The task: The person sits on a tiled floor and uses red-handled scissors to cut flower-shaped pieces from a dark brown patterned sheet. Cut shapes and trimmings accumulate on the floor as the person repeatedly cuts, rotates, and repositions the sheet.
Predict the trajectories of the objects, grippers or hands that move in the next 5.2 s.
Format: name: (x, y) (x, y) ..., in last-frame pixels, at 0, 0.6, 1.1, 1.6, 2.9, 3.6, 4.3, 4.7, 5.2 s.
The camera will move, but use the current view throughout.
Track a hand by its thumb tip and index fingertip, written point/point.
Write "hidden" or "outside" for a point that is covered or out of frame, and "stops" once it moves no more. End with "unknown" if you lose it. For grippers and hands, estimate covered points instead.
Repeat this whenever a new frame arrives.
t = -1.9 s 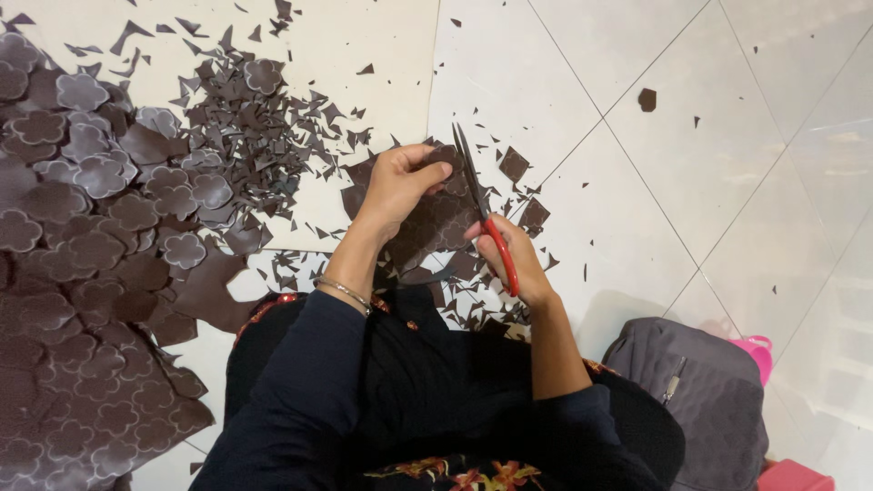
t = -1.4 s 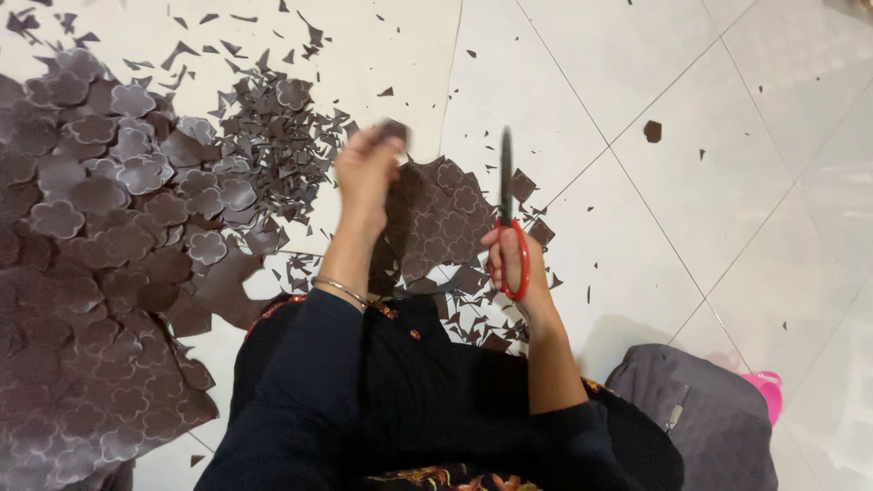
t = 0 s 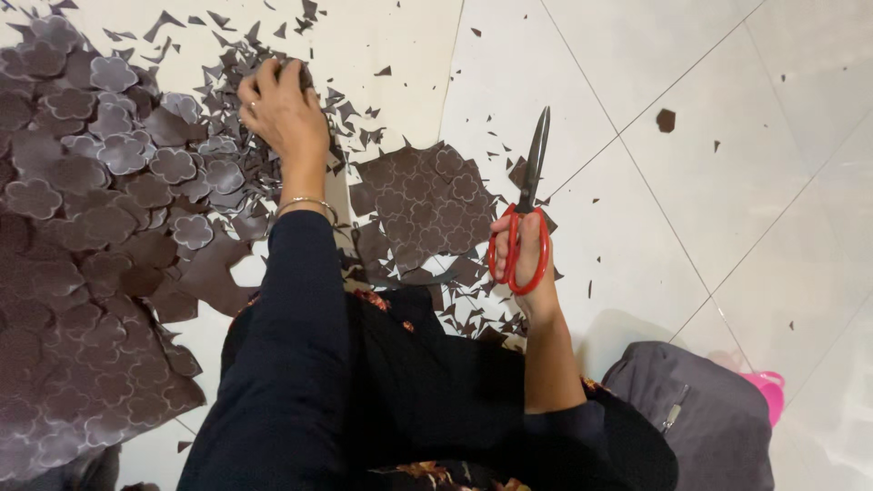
red-handled scissors: (527, 205) (526, 192) (531, 186) (506, 188) (469, 218) stops
small brown piece with flower outline: hidden hidden hidden (414, 146) (446, 164) stops
left hand: (313, 80)/(295, 49) (156, 82)/(158, 77) (450, 159)/(460, 114) (433, 151)/(425, 139) (458, 165)/(449, 157) (461, 168)/(456, 157) (467, 170)/(465, 149) (467, 168)/(465, 150) (462, 163)/(458, 153)
right hand: (537, 212)/(497, 229) (531, 197)/(491, 214) (536, 194)/(495, 209) (505, 196)/(477, 208) (459, 237)/(447, 232) (469, 234)/(450, 230) (477, 241)/(456, 238) stops

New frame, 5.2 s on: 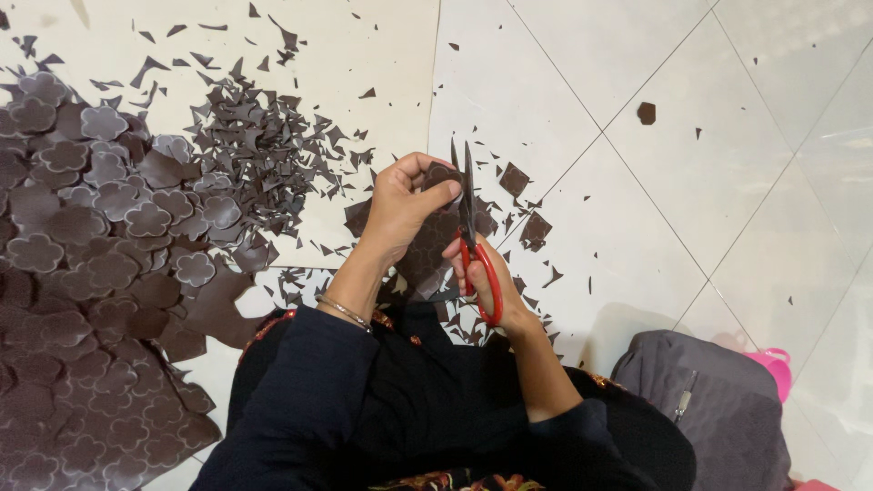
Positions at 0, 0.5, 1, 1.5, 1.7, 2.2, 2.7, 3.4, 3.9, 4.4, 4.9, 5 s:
left hand: (454, 185)/(449, 175) (455, 188)/(453, 174) (450, 189)/(445, 174) (444, 183)/(447, 173) (447, 193)/(447, 169) (451, 186)/(452, 178) (456, 191)/(454, 190) (455, 194)/(455, 191) (451, 191)/(450, 188) (452, 190)/(450, 189) (449, 205)/(445, 203) (450, 205)/(445, 203)
right hand: (475, 262)/(448, 255) (482, 266)/(459, 264) (485, 267)/(472, 271) (482, 256)/(463, 242) (467, 257)/(461, 245) (472, 258)/(457, 248) (478, 262)/(454, 250) (489, 264)/(469, 262) (489, 267)/(478, 268) (501, 260)/(471, 259) (489, 273)/(467, 265) (489, 274)/(469, 266)

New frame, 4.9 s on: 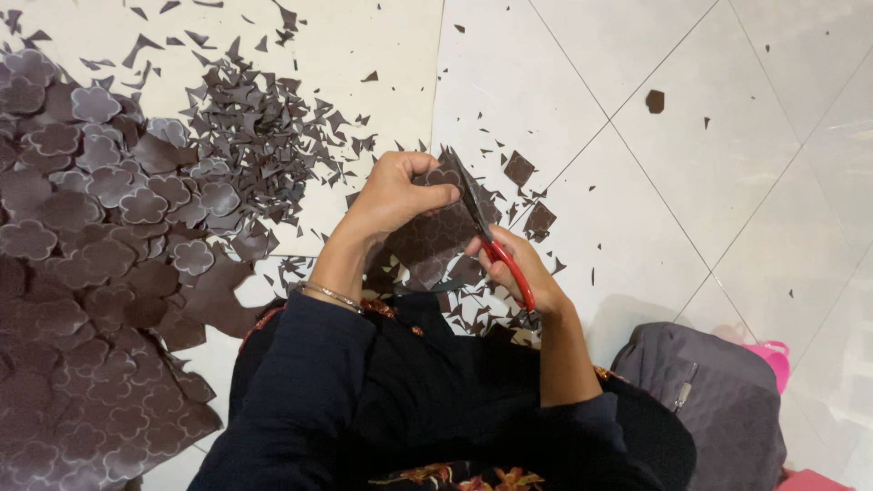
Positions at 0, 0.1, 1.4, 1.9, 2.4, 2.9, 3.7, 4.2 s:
red-handled scissors: (484, 232) (484, 232) (535, 210) (484, 218) (480, 221) (484, 221) stops
small brown piece with flower outline: (441, 183) (440, 183) (471, 217) (455, 171) (460, 178) stops
left hand: (454, 194)/(450, 192) (455, 194)/(450, 192) (475, 235)/(463, 228) (462, 178)/(457, 173) (470, 183)/(467, 180) (474, 184)/(473, 180) (470, 188)/(467, 185) (474, 191)/(470, 188)
right hand: (494, 264)/(471, 255) (494, 265)/(473, 256) (483, 228)/(499, 219) (475, 241)/(462, 231) (473, 242)/(457, 234) (487, 245)/(458, 231) (494, 250)/(472, 250) (502, 250)/(469, 248)

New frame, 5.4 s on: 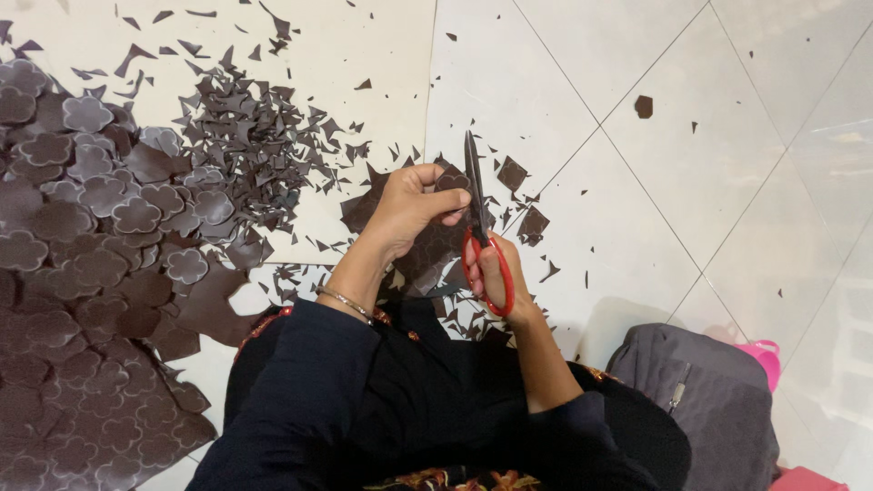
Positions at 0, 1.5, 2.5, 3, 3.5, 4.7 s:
left hand: (466, 195)/(460, 194) (451, 194)/(451, 200) (453, 196)/(445, 208) (457, 195)/(444, 211) (462, 194)/(454, 209) (465, 196)/(458, 210)
right hand: (490, 241)/(472, 262) (466, 247)/(455, 236) (467, 256)/(451, 245) (473, 250)/(463, 257) (483, 252)/(462, 255) (492, 253)/(464, 258)

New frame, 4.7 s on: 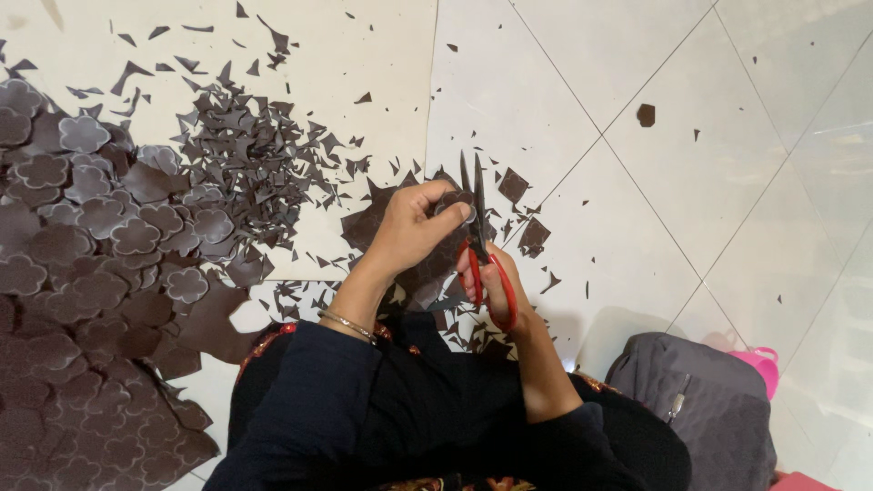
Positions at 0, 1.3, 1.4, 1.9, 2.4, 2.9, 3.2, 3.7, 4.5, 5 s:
red-handled scissors: (479, 243) (482, 227) (482, 226) (491, 223) (500, 219) (516, 214) (518, 214) (482, 233) (486, 236) (490, 236)
small brown piece with flower outline: (454, 207) (312, 140) (210, 150) hidden hidden hidden hidden hidden hidden hidden
small brown piece with flower outline: hidden hidden hidden hidden hidden (476, 219) (474, 221) (454, 185) (464, 192) (463, 191)
left hand: (464, 208)/(457, 223) (305, 143)/(310, 145) (214, 153)/(226, 149) (325, 131)/(265, 103) (434, 210)/(443, 185) (474, 221)/(475, 207) (474, 218)/(479, 214) (464, 183)/(461, 179) (474, 192)/(472, 186) (474, 196)/(475, 187)
right hand: (492, 266)/(464, 268) (477, 239)/(468, 255) (479, 239)/(468, 254) (484, 233)/(475, 248) (489, 227)/(480, 242) (491, 227)/(494, 234) (494, 227)/(491, 230) (478, 247)/(458, 240) (490, 255)/(466, 252) (497, 259)/(473, 262)

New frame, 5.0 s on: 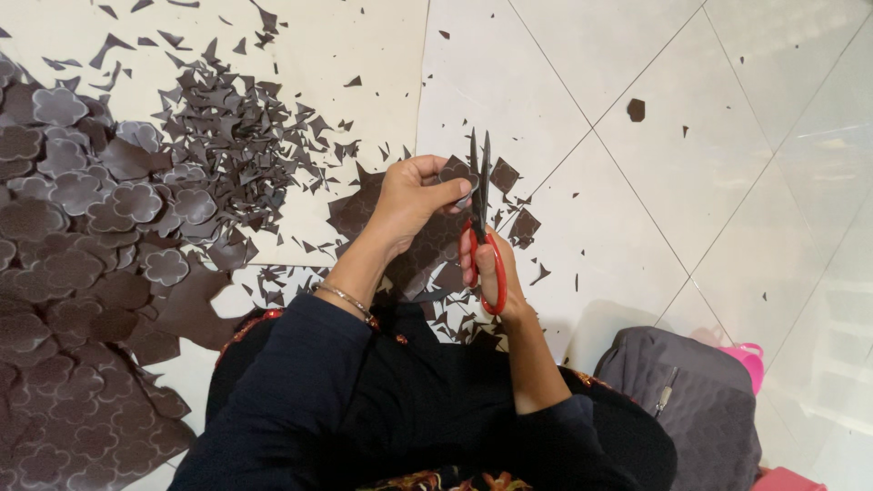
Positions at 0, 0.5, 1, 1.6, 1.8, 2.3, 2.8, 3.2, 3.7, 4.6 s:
left hand: (466, 185)/(467, 176) (459, 180)/(459, 169) (456, 179)/(454, 155) (461, 186)/(458, 158) (463, 187)/(460, 159) (462, 185)/(458, 159) (456, 182)/(456, 172) (462, 194)/(460, 175) stops
right hand: (488, 247)/(465, 252) (489, 245)/(472, 260) (469, 249)/(453, 239) (482, 249)/(461, 254) (483, 245)/(464, 255) (486, 246)/(471, 260) (480, 249)/(459, 242) (483, 252)/(461, 245) (488, 253)/(459, 245) (490, 253)/(463, 253)

